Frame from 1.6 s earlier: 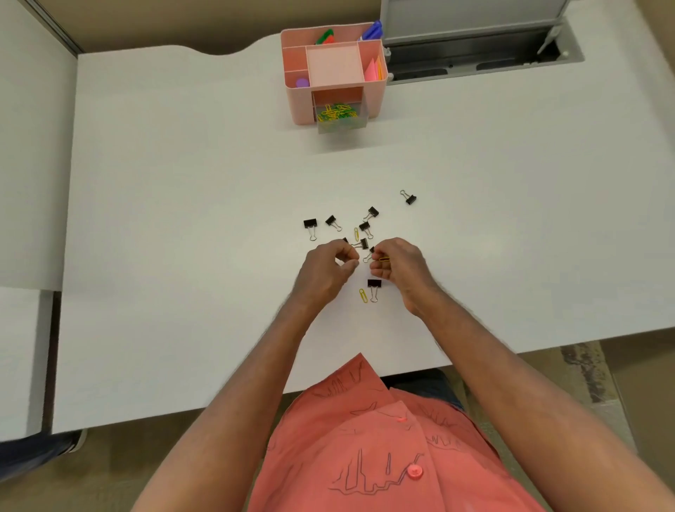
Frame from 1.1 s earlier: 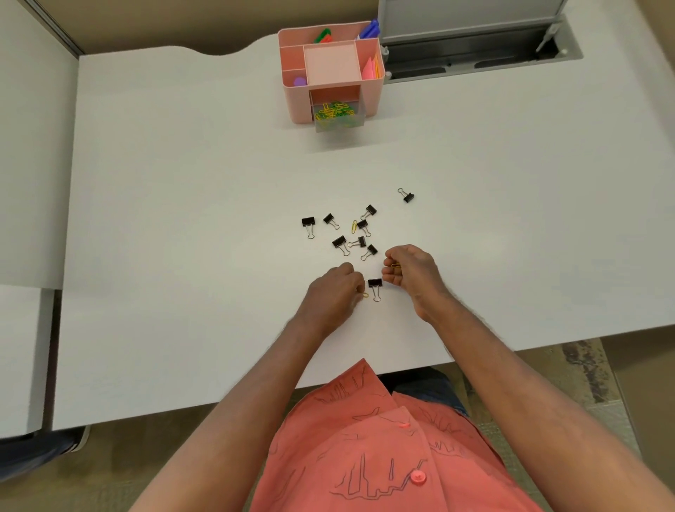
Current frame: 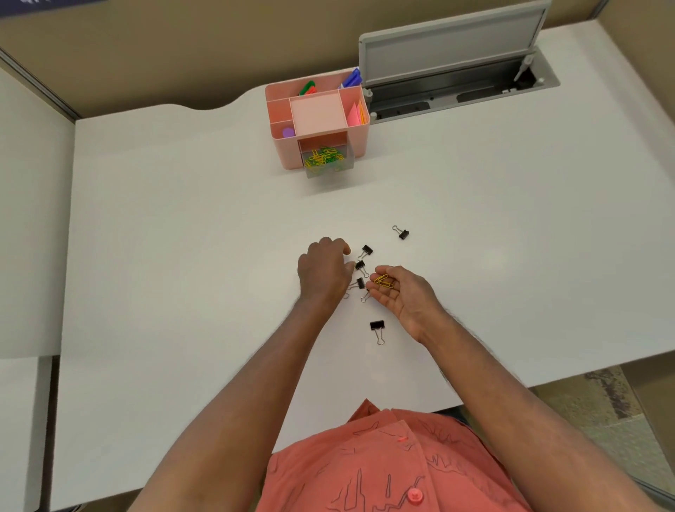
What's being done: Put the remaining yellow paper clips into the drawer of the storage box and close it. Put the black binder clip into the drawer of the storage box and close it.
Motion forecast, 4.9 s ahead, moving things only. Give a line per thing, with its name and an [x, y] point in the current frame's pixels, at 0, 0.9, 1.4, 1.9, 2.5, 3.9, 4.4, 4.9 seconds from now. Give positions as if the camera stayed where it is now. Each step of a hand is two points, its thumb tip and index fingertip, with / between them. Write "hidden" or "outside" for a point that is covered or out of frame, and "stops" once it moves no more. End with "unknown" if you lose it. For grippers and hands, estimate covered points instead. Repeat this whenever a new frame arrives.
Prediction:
bunch of yellow paper clips: [385, 282] [363, 251] [334, 137] hidden hidden hidden hidden hidden
clear drawer of paper clips: [328, 160] [328, 160] [328, 160] [328, 160] [317, 143] [322, 139] stops
clear plastic drawer: hidden hidden hidden hidden [305, 152] [321, 150] [325, 165] [327, 166]
left hand: [350, 261]/[345, 253] [349, 231]/[351, 235] [281, 131]/[270, 138] [282, 131]/[272, 128] [279, 131]/[271, 125] [284, 127]/[274, 132] [282, 126]/[275, 133] [305, 263]/[297, 246]
right hand: [386, 271]/[375, 272] [366, 241]/[356, 241] [339, 141]/[327, 133] [353, 154]/[344, 139] [332, 135]/[323, 143] [324, 178]/[325, 148] [332, 195]/[330, 169] [403, 242]/[400, 223]

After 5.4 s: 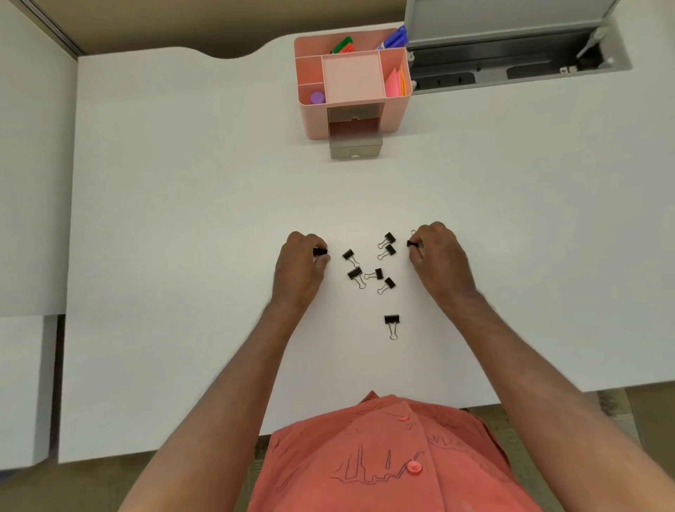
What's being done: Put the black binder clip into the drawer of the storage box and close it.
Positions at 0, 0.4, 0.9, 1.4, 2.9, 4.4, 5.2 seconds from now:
black binder clip: [388, 251] [388, 251] [388, 251] [388, 251] [388, 251] [401, 259] hidden
left hand: [324, 256]/[324, 250] [330, 256]/[334, 243] [340, 255]/[354, 251] [347, 264]/[360, 255] [346, 135]/[357, 132] [359, 279]/[359, 272] [358, 276]/[364, 269]
right hand: [418, 248]/[417, 246] [417, 264]/[400, 242] [416, 248]/[404, 235] [395, 245]/[391, 234] [393, 151]/[381, 151] [400, 267]/[392, 254] [398, 293]/[398, 287]

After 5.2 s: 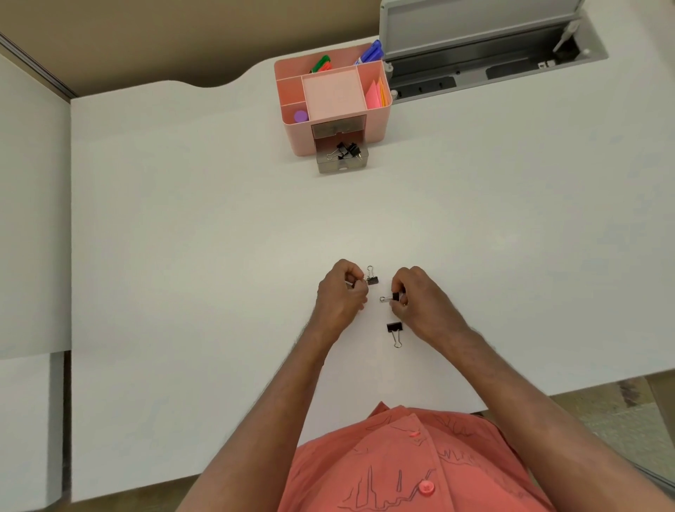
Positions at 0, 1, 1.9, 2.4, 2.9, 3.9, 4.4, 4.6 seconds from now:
black binder clip: [393, 297] [375, 153] hidden hidden hidden hidden hidden hidden
black binder clip: [395, 331] [395, 331] [395, 331] [395, 331] [377, 269] [338, 143] hidden hidden
left hand: [356, 286]/[361, 279] [355, 272]/[366, 267] [331, 152]/[343, 150] [336, 149]/[346, 144] [338, 232]/[328, 211] stops
right hand: [398, 301]/[397, 294] [369, 160]/[360, 152] [371, 159]/[362, 159] [377, 239]/[378, 236] [385, 309]/[383, 295] [350, 147]/[339, 143] [342, 150]/[342, 147] [342, 156]/[340, 151]

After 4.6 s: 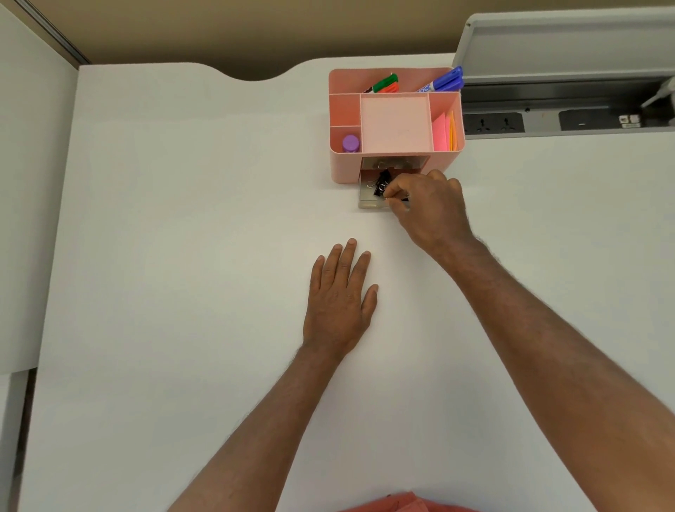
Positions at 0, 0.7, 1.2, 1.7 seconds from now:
left hand: [368, 285]/[359, 253] [368, 285]/[360, 253] [349, 197]/[340, 187] [347, 143]/[335, 134]
right hand: [390, 197]/[388, 190] [397, 194]/[384, 188] [416, 220]/[411, 213] [426, 186]/[398, 189]

